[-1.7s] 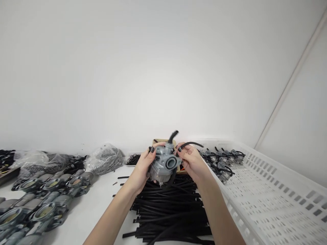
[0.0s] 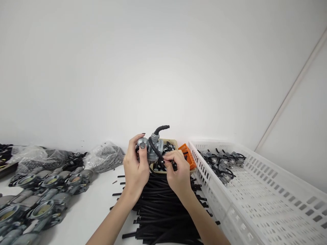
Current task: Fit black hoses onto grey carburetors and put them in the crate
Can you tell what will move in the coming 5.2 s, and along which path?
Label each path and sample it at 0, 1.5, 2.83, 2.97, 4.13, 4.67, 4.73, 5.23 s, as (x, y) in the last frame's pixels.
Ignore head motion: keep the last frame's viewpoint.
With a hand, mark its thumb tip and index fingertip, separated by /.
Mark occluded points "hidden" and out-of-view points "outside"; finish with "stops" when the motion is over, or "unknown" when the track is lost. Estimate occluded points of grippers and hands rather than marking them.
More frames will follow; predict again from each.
grey carburetor with black elbow cap: (152, 149) (176, 144) (238, 171) (254, 169) stops
black rubber hose: (159, 154) (189, 157) hidden hidden hidden hidden hidden hidden
grey carburetor: hidden hidden hidden hidden outside outside outside (99, 187)
metal cap with black rubber elbow: hidden hidden hidden hidden (186, 137) (200, 132) (201, 132) (198, 133)
left hand: (142, 144)/(145, 136) (147, 144)/(145, 127) (142, 143)/(152, 139) (139, 142)/(151, 139) (147, 204)/(155, 190) outside/(18, 244) outside (85, 187)/(91, 178)
right hand: (168, 158)/(164, 163) (173, 154)/(186, 131) (231, 150)/(234, 149) (227, 140)/(229, 139) (184, 139)/(186, 133) (199, 133)/(199, 135) (201, 133)/(200, 135) (198, 133)/(193, 130)

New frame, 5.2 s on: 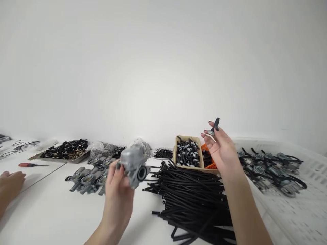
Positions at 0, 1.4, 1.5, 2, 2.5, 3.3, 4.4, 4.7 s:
grey carburetor: (133, 165) (158, 144) (158, 143) (163, 143) (181, 150) (178, 150) (183, 156) (185, 155)
metal cap with black rubber elbow: (215, 127) (189, 141) (190, 142) (191, 141) (196, 147) (197, 136) (201, 138) (202, 135)
left hand: (125, 163)/(128, 159) (166, 149)/(141, 132) (164, 148)/(143, 131) (164, 143)/(160, 136) (175, 146)/(188, 143) (167, 142)/(175, 140) (175, 148)/(183, 147) (177, 150)/(190, 149)
right hand: (214, 126)/(210, 125) (184, 144)/(183, 140) (183, 146)/(183, 140) (182, 143)/(184, 140) (188, 144)/(187, 139) (191, 140)/(188, 138) (196, 139)/(191, 139) (199, 136)/(195, 136)

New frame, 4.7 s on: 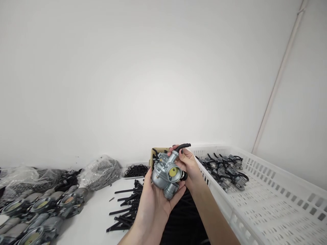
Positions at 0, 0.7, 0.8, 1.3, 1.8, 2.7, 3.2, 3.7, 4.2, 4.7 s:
grey carburetor: (167, 174) (166, 174) (165, 173) (165, 173) (160, 172) (165, 173) (162, 172) (167, 173) (162, 172) (164, 173)
metal cap with black rubber elbow: (180, 148) (183, 149) (184, 151) (182, 149) (178, 148) (182, 149) (180, 151) (186, 151) (179, 148) (181, 151)
left hand: (155, 167)/(168, 164) (154, 165)/(166, 162) (155, 165)/(165, 161) (153, 166)/(162, 160) (147, 165)/(158, 158) (153, 166)/(161, 162) stops
right hand: (178, 149)/(174, 149) (178, 151)/(175, 151) (180, 151)/(176, 151) (177, 152)/(176, 153) (178, 154)/(173, 153) (173, 159)/(173, 152) (175, 156)/(170, 150) (173, 158)/(174, 153) (176, 156)/(170, 150) (173, 158)/(173, 152)

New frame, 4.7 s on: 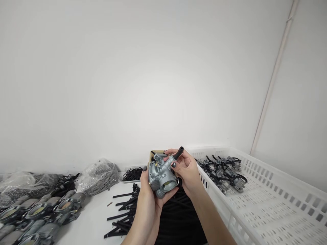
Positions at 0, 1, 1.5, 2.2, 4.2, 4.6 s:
grey carburetor: (162, 176) (154, 177) (169, 176) (168, 180) hidden outside
metal cap with black rubber elbow: (178, 154) (178, 151) (183, 148) (178, 154) hidden outside
left hand: (150, 168)/(158, 163) (145, 171)/(142, 167) (161, 186)/(156, 152) (158, 157)/(167, 160) (116, 195)/(127, 185) (152, 193)/(155, 187)
right hand: (171, 161)/(170, 155) (175, 158)/(167, 152) (179, 156)/(173, 151) (176, 156)/(173, 157) unknown

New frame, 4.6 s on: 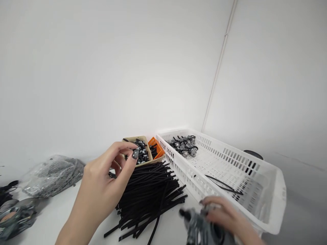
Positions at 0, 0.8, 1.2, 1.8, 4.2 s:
grey carburetor: (207, 229) (196, 143) (193, 142) (193, 145) (193, 145)
left hand: (135, 153)/(135, 153) (147, 149)/(145, 150) (151, 157)/(148, 156) (152, 159)/(152, 158) outside
right hand: (212, 231)/(203, 199) (195, 145)/(195, 142) (193, 143)/(193, 141) (192, 142)/(193, 140) (138, 151)/(138, 150)

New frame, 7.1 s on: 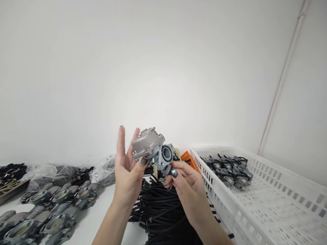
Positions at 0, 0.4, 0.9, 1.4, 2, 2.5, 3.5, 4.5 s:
grey carburetor with silver bowl: (154, 150) (151, 162) (152, 165) (153, 163) (155, 167) (156, 168) (166, 167) (161, 162)
metal cap with black rubber elbow: (171, 174) (182, 167) (183, 168) (186, 166) (186, 170) (188, 167) (200, 167) (192, 155)
left hand: (149, 154)/(123, 128) (161, 175)/(146, 131) (166, 176)/(156, 150) (165, 172)/(155, 149) (169, 185)/(158, 151) (169, 185)/(158, 155) (180, 181)/(167, 155) (177, 173)/(160, 147)
right hand: (171, 170)/(165, 166) (183, 164)/(174, 160) (185, 165)/(177, 159) (180, 168)/(179, 161) (189, 169)/(187, 169) (182, 170)/(183, 162) (184, 161)/(185, 168) (185, 160)/(179, 154)

